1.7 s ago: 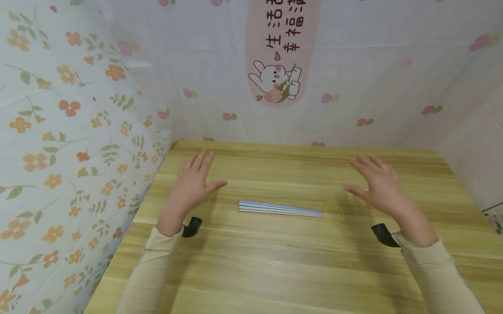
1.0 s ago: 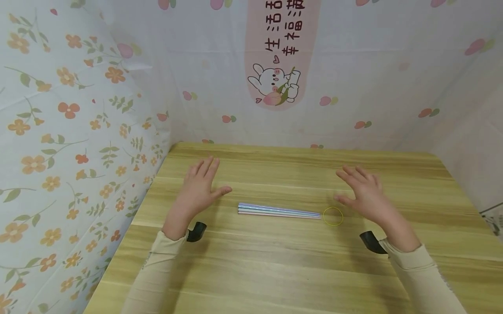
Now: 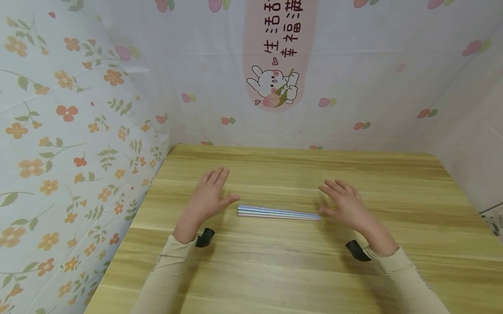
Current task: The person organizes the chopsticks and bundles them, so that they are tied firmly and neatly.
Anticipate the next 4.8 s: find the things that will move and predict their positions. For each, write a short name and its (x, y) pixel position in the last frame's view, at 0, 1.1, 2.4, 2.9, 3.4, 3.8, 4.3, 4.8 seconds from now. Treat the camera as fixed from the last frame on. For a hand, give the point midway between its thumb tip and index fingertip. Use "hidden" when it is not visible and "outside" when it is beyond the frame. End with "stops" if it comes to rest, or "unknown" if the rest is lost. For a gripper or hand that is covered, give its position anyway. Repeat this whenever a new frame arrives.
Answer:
right hand: (324, 200) (315, 209) (309, 216) stops

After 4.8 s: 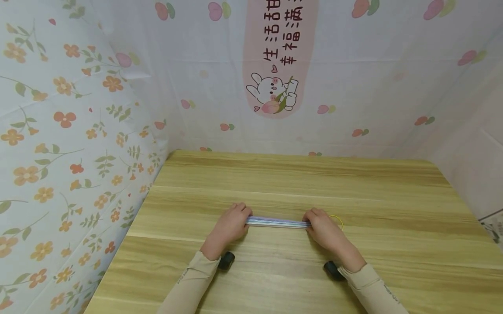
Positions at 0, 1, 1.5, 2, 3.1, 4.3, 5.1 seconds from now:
bundle of pastel blue and pink chopsticks: (277, 222) (278, 224) (277, 224) (277, 222) (278, 215) (278, 208) (276, 208)
left hand: (252, 222) (251, 224) (251, 225) (250, 225) (252, 216) (250, 210) (248, 210)
right hand: (308, 227) (309, 227) (311, 227) (310, 227) (311, 217) (307, 209) (306, 208)

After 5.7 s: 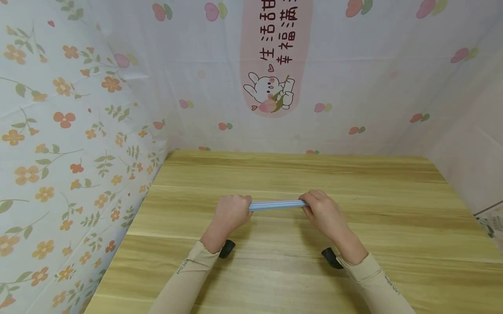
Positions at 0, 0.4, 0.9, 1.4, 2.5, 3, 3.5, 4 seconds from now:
bundle of pastel blue and pink chopsticks: (274, 205) (274, 202) (275, 200) (275, 199) (274, 192) (273, 189) stops
left hand: (248, 210) (247, 205) (247, 203) (246, 202) (240, 197) stops
right hand: (305, 204) (304, 203) (305, 200) (309, 198) (329, 205) (335, 215) (338, 225) (339, 233)

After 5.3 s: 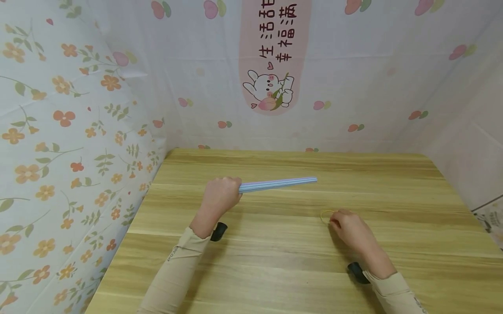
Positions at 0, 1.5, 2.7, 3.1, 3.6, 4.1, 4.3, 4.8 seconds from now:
yellow rubber band: (327, 217) (326, 198) (314, 186) (310, 182) (309, 187) (307, 192) (306, 195) (309, 196)
right hand: (335, 224) (337, 190) (322, 176) (317, 185) (317, 192) (315, 202) (309, 208) (309, 195)

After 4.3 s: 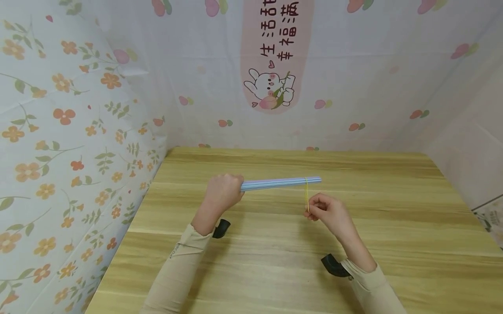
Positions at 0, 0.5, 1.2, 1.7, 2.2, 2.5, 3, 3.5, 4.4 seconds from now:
yellow rubber band: (307, 194) (310, 195) (317, 188) (320, 189) (320, 189) (319, 188) (315, 187) (312, 187) (311, 193)
right hand: (310, 207) (310, 195) (324, 186) (334, 186) (327, 181) (322, 182) (318, 186) (323, 188) (314, 211)

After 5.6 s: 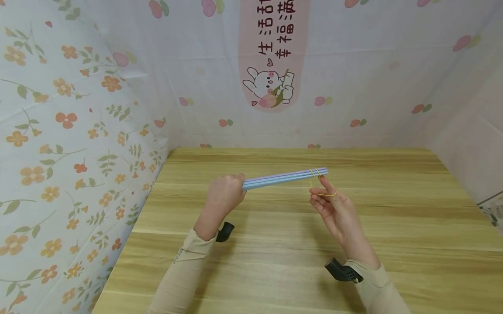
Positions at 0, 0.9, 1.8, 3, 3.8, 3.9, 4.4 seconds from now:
bundle of pastel blue and pink chopsticks: (279, 179) (281, 184) (282, 187) stops
right hand: (329, 184) (327, 182) (323, 183) (322, 187) (314, 189) (314, 190) (307, 191)

